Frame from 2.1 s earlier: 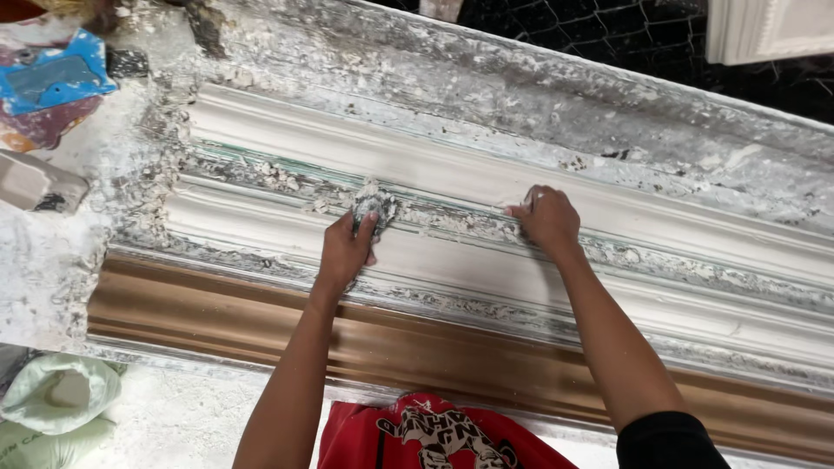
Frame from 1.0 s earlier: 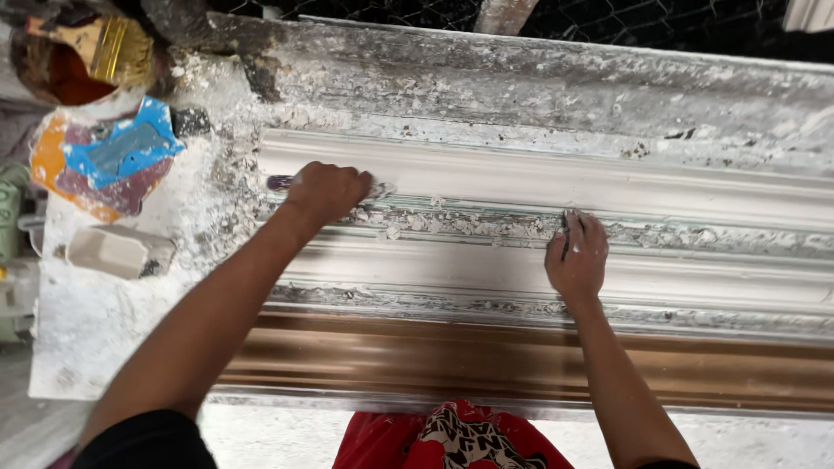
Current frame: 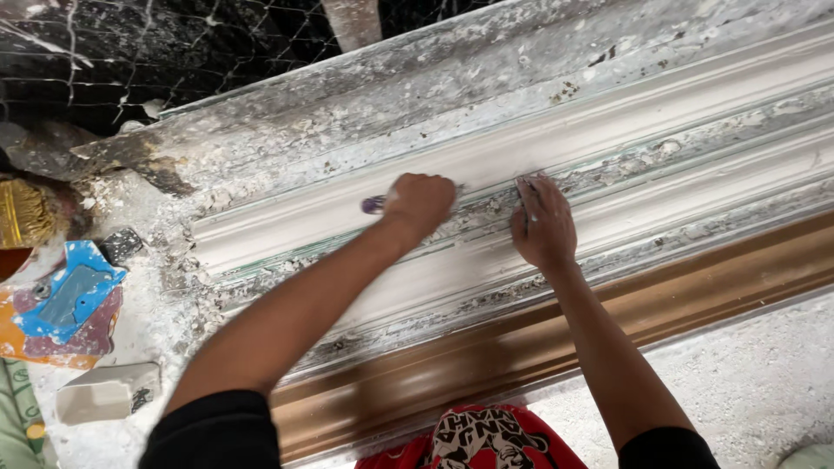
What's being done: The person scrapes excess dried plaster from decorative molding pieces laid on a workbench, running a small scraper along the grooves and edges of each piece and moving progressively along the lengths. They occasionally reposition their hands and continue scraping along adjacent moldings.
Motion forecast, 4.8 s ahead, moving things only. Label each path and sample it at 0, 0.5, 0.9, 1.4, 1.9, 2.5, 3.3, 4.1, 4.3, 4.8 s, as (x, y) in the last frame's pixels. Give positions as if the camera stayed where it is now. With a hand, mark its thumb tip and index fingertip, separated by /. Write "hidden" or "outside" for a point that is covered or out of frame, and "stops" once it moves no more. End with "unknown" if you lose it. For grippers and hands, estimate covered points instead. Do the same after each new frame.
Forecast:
plaster-caked scraper with purple handle: (414, 199) (479, 174) (422, 180) (443, 218) (442, 260) (445, 271) (447, 283) (439, 277) (432, 269) (453, 288)
left hand: (436, 207)/(434, 209) (487, 192)/(489, 184) (445, 189)/(440, 184) (453, 222)/(440, 212) (450, 261)/(446, 255) (455, 271)/(452, 261) (454, 284)/(452, 277) (454, 278)/(447, 254) (444, 271)/(438, 258) (463, 293)/(461, 277)
right hand: (520, 205)/(522, 179) (527, 197)/(548, 166) (526, 188)/(538, 165) (478, 204)/(493, 184) (511, 169)/(519, 157) (523, 161)/(570, 122) (547, 128)/(608, 107) (547, 164)/(557, 156) (535, 198)/(542, 190) (721, 328)/(746, 333)

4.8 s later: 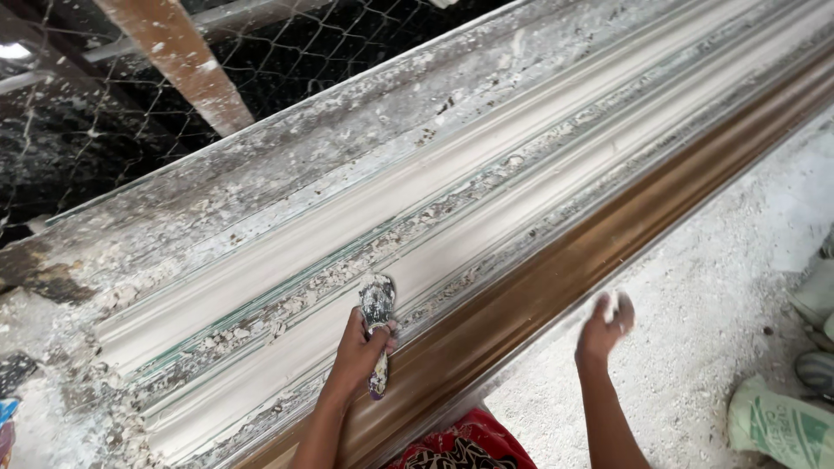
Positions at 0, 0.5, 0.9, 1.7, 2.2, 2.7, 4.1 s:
plaster-caked scraper with purple handle: (378, 326) (419, 339) (488, 347) (476, 413) (469, 429) (389, 448) (343, 243)
left hand: (388, 327)/(382, 313) (426, 339)/(422, 312) (499, 351)/(491, 328) (485, 415)/(478, 405) (474, 421)/(470, 413) (383, 433)/(388, 431) (340, 254)/(348, 231)
right hand: (603, 294)/(626, 293) (508, 344)/(487, 338) (555, 324)/(509, 319) (566, 301)/(525, 300) (567, 336)/(544, 332) (519, 331)/(487, 328) (531, 223)/(537, 203)

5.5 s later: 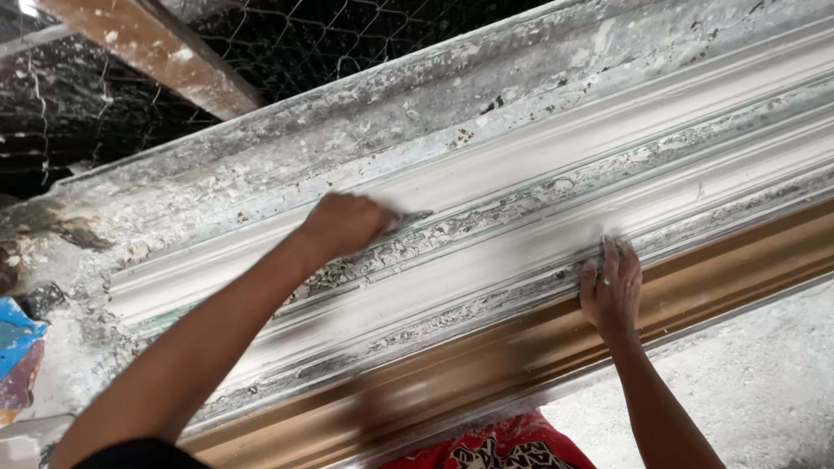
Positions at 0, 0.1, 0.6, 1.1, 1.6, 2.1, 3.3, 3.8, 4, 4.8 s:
plaster-caked scraper with purple handle: (386, 220) (382, 225) (379, 231) (396, 226) (458, 203) (458, 201) (526, 184) (582, 163) (691, 118) (467, 212)
left hand: (390, 225)/(396, 225) (380, 234)/(389, 229) (372, 240)/(380, 230) (395, 231)/(401, 223) (449, 213)/(461, 205) (451, 207)/(465, 197) (524, 187)/(525, 178) (583, 169)/(592, 160) (689, 123)/(680, 128) (463, 231)/(471, 210)
right hand: (591, 262)/(610, 237) (591, 263)/(609, 238) (586, 268)/(609, 243) (582, 269)/(608, 240) (582, 269)/(606, 240) (576, 270)/(600, 240) (578, 256)/(598, 228) (704, 233)/(726, 208) (714, 212)/(732, 185) (702, 207)/(717, 178)

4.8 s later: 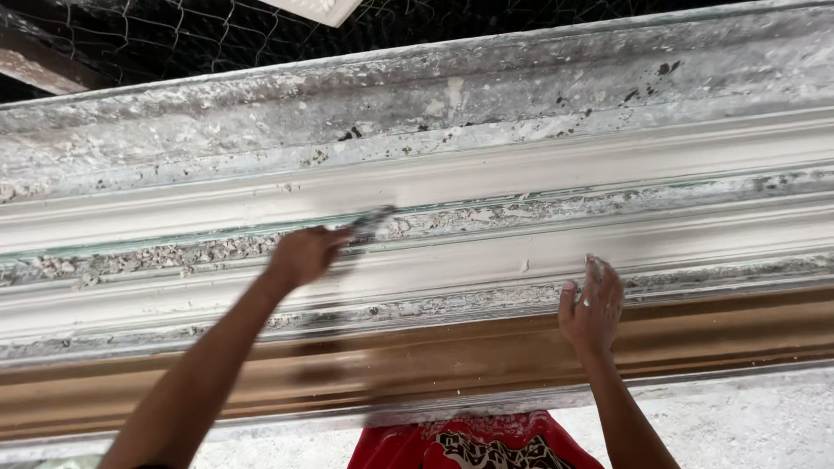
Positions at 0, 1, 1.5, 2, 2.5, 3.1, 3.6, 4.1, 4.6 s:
plaster-caked scraper with purple handle: (349, 232) (458, 197) (450, 198) (510, 184) (645, 168) (442, 218) (655, 207) (698, 200) (635, 183)
left hand: (339, 248)/(354, 231) (451, 206)/(468, 188) (445, 200)/(449, 193) (507, 190)/(507, 182) (644, 169)/(647, 164) (437, 230)/(447, 220) (661, 221)/(662, 215) (691, 215)/(688, 203) (615, 195)/(644, 179)
right hand: (570, 283)/(590, 258) (579, 284)/(597, 260) (567, 287)/(587, 261) (636, 272)/(652, 245) (726, 256)/(748, 230) (732, 257)/(753, 231) (736, 255)/(760, 229) stops

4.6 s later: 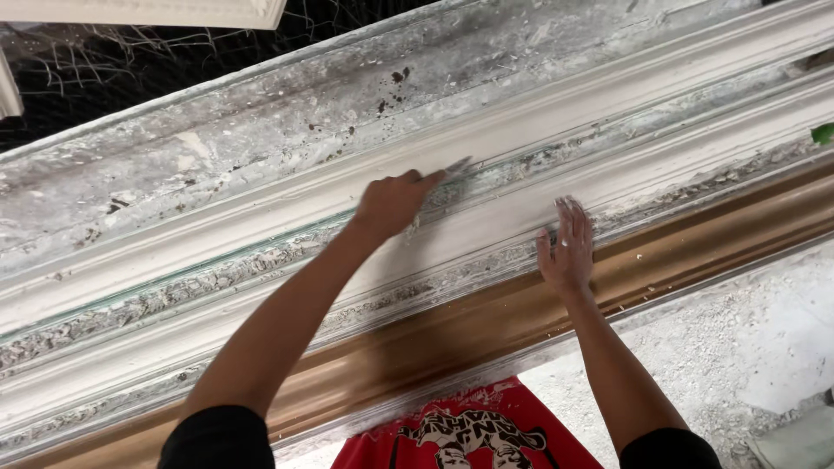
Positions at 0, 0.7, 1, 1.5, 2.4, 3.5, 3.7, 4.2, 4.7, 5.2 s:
plaster-caked scraper with purple handle: (430, 181) (500, 147) (432, 166) (473, 155) (370, 217) (453, 190) (477, 181) (523, 172) (446, 197) (508, 178)
left hand: (414, 197)/(439, 175) (489, 150)/(490, 145) (435, 173)/(434, 167) (473, 163)/(469, 159) (348, 224)/(380, 202) (436, 200)/(460, 180) (458, 192)/(482, 172) (498, 190)/(517, 162) (442, 209)/(449, 198) (503, 196)/(506, 185)
right hand: (544, 229)/(559, 202) (530, 240)/(540, 210) (615, 220)/(624, 194) (679, 161)/(689, 138) (677, 164)/(692, 141) stops

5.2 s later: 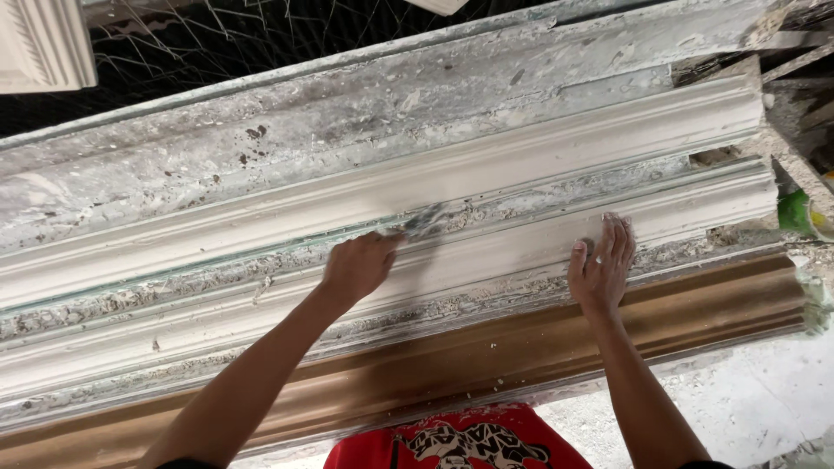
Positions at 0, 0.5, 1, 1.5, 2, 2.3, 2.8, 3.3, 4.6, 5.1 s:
plaster-caked scraper with purple handle: (403, 232) (414, 230) (441, 230) (571, 201) (372, 226) (370, 216) (390, 199) (402, 202) (431, 189) (451, 216)
left hand: (393, 251)/(402, 239) (402, 248)/(414, 235) (429, 247)/(438, 234) (569, 220)/(573, 203) (365, 240)/(371, 218) (359, 225)/(366, 216) (389, 204)/(390, 206) (396, 207)/(406, 197) (435, 192)/(435, 190) (425, 226)/(446, 206)

